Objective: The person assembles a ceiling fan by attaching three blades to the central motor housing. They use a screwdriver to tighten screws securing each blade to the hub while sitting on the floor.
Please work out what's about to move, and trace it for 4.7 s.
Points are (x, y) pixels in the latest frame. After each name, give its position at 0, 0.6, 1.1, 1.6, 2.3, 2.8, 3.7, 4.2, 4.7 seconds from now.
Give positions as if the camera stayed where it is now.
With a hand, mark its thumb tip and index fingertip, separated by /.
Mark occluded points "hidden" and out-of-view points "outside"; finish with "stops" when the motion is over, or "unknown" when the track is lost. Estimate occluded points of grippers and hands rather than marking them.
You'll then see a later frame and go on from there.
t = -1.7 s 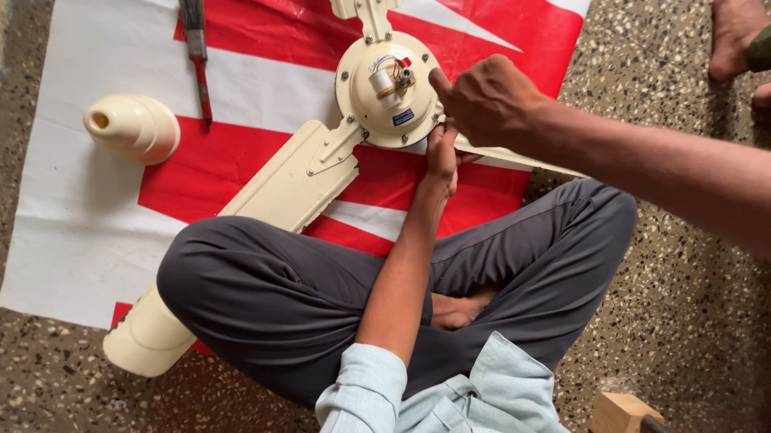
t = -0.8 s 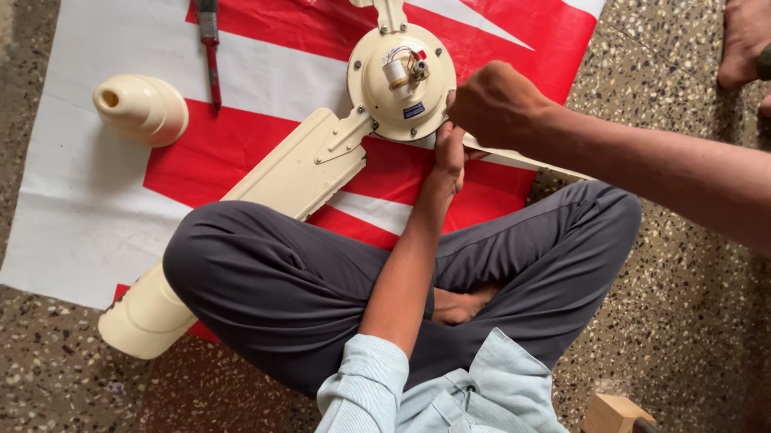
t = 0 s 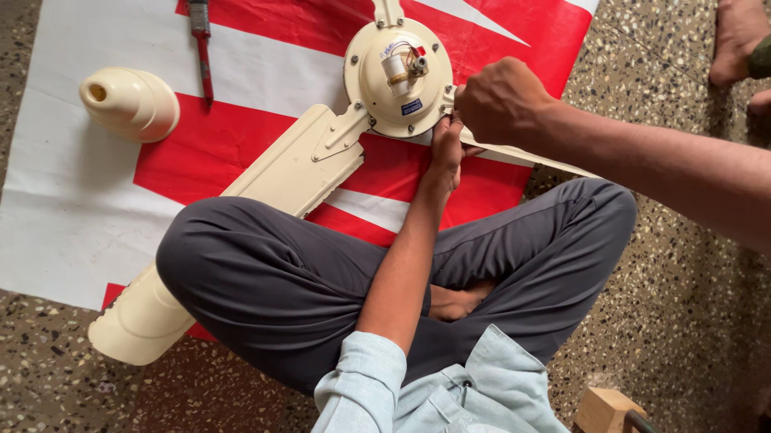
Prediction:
left hand: (461, 117)/(470, 110) (461, 116)/(468, 111) (450, 115)/(455, 107) (436, 106)/(444, 105) (438, 107)/(449, 104) (437, 108)/(447, 105) (434, 109)/(444, 110) (450, 128)/(442, 121) (448, 110)/(446, 104)
right hand: (480, 108)/(493, 108) (483, 105)/(495, 109) (481, 103)/(497, 109) (474, 107)/(484, 105) (471, 103)/(464, 87) (461, 106)/(453, 93) (473, 107)/(456, 94) (466, 99)/(466, 92) (468, 101)/(464, 90)

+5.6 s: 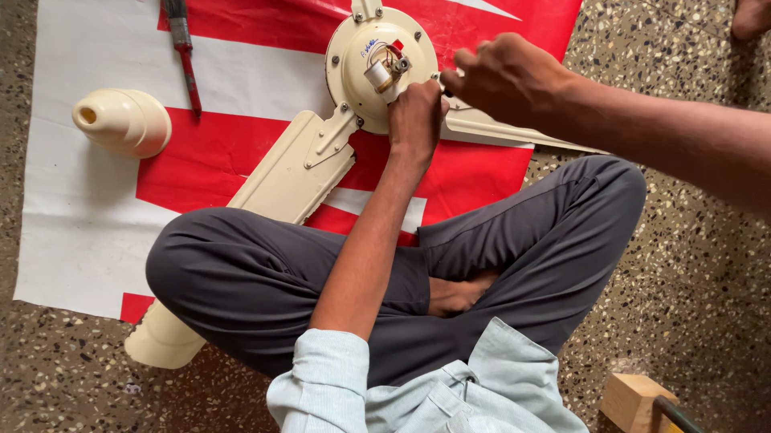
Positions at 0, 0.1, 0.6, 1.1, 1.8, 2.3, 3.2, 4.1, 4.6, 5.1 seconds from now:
right hand: (475, 80)/(468, 67) (476, 81)/(472, 77) (470, 105)/(474, 94) (474, 112)/(473, 104) (452, 101)/(478, 110) (458, 111)/(487, 115) (462, 100)/(482, 107) (478, 99)/(475, 97) (476, 97)/(482, 91) (474, 89)/(477, 88)

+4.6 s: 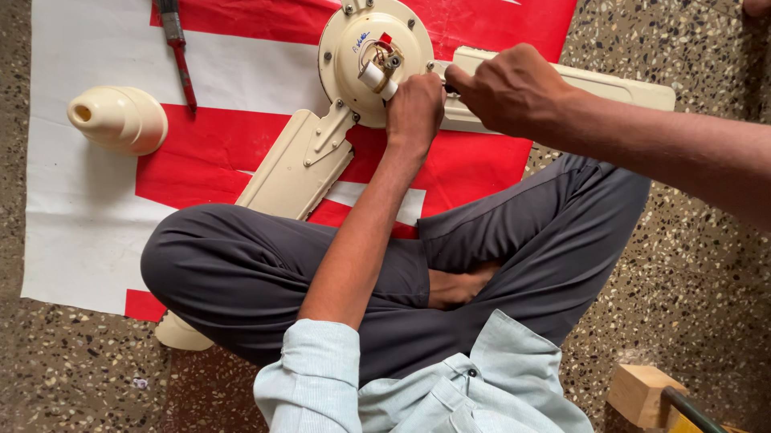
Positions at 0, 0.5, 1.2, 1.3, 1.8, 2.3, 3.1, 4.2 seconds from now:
right hand: (475, 82)/(481, 76) (472, 74)/(476, 72) (469, 57)/(476, 60) (470, 60)/(473, 62) (447, 65)/(475, 93) (457, 79)/(466, 67) (479, 64)/(454, 54) (481, 65)/(457, 53)

